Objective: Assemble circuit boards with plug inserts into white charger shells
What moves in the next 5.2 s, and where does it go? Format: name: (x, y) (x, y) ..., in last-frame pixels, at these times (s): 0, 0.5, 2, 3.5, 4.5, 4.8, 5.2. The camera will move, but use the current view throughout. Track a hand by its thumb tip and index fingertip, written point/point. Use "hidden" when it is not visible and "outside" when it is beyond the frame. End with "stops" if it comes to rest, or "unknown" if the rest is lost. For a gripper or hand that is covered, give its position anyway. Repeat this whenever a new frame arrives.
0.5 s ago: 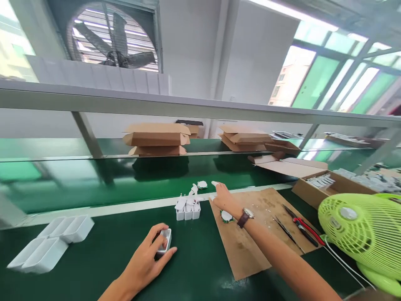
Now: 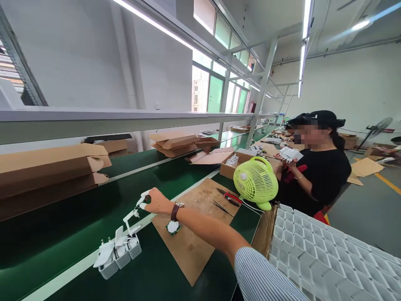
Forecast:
circuit board with plug insert: (144, 202) (147, 262) (111, 300) (116, 297) outside outside outside
right hand: (142, 208)/(142, 200) (142, 277)/(132, 261) (144, 290)/(117, 284) (151, 285)/(117, 287) (122, 300)/outside outside outside

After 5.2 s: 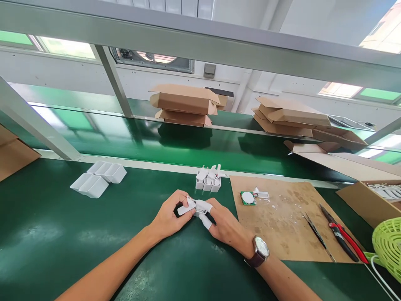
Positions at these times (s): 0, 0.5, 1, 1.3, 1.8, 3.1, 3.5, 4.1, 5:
white charger shell: (195, 209) (196, 207) (200, 216) (200, 215) (185, 190) (193, 180) stops
circuit board with plug insert: (192, 206) (194, 202) (189, 196) (186, 192) (182, 187) (193, 173) stops
white charger shell: (117, 173) (117, 173) (117, 173) (117, 173) (117, 173) (140, 177) (161, 187) (188, 208) (188, 204)
circuit board with plug insert: (248, 198) (248, 198) (248, 198) (248, 198) (248, 198) hidden (238, 203) (200, 218) (202, 208)
left hand: (191, 208)/(186, 207) (194, 212)/(188, 199) (202, 226)/(196, 198) (204, 227)/(197, 198) (186, 194)/(179, 178) (152, 177)/(149, 167) (160, 182)/(166, 178) (193, 224)/(195, 196) (190, 212)/(191, 194)
right hand: (205, 214)/(197, 207) (202, 214)/(196, 207) (203, 210)/(194, 210) (203, 210)/(194, 210) (204, 219)/(195, 211) (235, 206)/(228, 198) (243, 209)/(236, 209) (201, 227)/(204, 217) (213, 217)/(207, 203)

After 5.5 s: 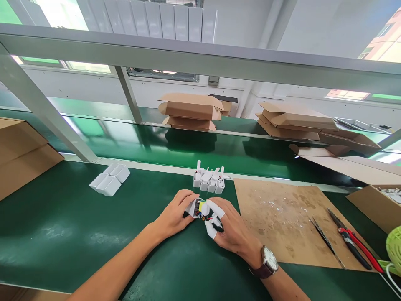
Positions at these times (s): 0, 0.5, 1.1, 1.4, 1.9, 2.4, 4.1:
left hand: (195, 210)/(200, 195) (195, 211)/(202, 196) (196, 212)/(202, 196) (196, 212)/(202, 196) (196, 213)/(201, 196) (198, 214)/(202, 196) (199, 210)/(196, 186)

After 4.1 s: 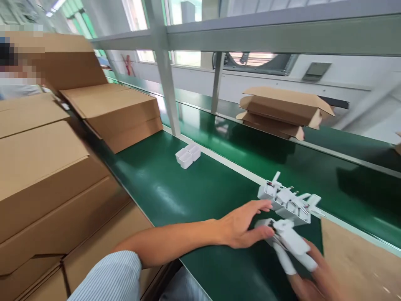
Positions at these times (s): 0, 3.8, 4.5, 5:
white charger shell: (276, 236) (263, 227) (262, 227) (273, 238)
circuit board with plug insert: (282, 231) (269, 222) (273, 223) (288, 226)
left hand: (273, 234)/(272, 201) (263, 226)/(264, 202) (256, 218)/(262, 202) (273, 251)/(278, 218)

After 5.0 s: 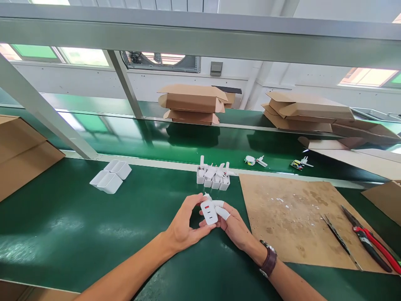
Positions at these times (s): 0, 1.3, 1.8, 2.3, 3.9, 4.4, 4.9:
white charger shell: (209, 212) (192, 174) stops
circuit board with plug insert: (207, 198) (195, 166) stops
white charger shell: (110, 183) (110, 183) (110, 182) (191, 204) hidden hidden (189, 201)
circuit board with plug insert: (297, 165) (297, 165) (297, 165) (297, 165) (199, 156) (197, 146) (259, 191)
left hand: (211, 222)/(203, 195) (191, 179)/(184, 166) (114, 183)/(109, 184) (197, 206)/(195, 198) (201, 223)/(209, 197) unknown
right hand: (215, 205)/(206, 203) (212, 222)/(202, 209) (213, 223)/(201, 214) (232, 200)/(223, 190) (194, 154)/(195, 155) (186, 152)/(183, 146) unknown

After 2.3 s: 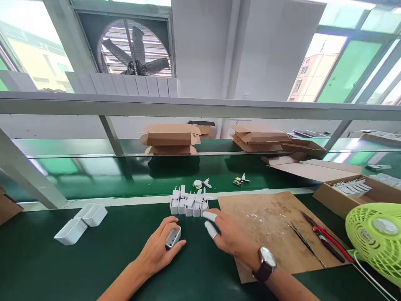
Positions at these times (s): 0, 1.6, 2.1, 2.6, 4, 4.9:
white charger shell: (173, 237) hidden hidden (171, 235) (173, 237) (189, 256)
circuit board with plug insert: (198, 184) hidden hidden hidden (193, 226) (191, 221)
circuit board with plug insert: (238, 181) (181, 186) (177, 177) (236, 210) stops
left hand: (179, 238)/(177, 230) (183, 256)/(191, 226) unknown
right hand: (211, 224)/(202, 215) (176, 185)/(177, 185) (166, 184)/(163, 179) unknown

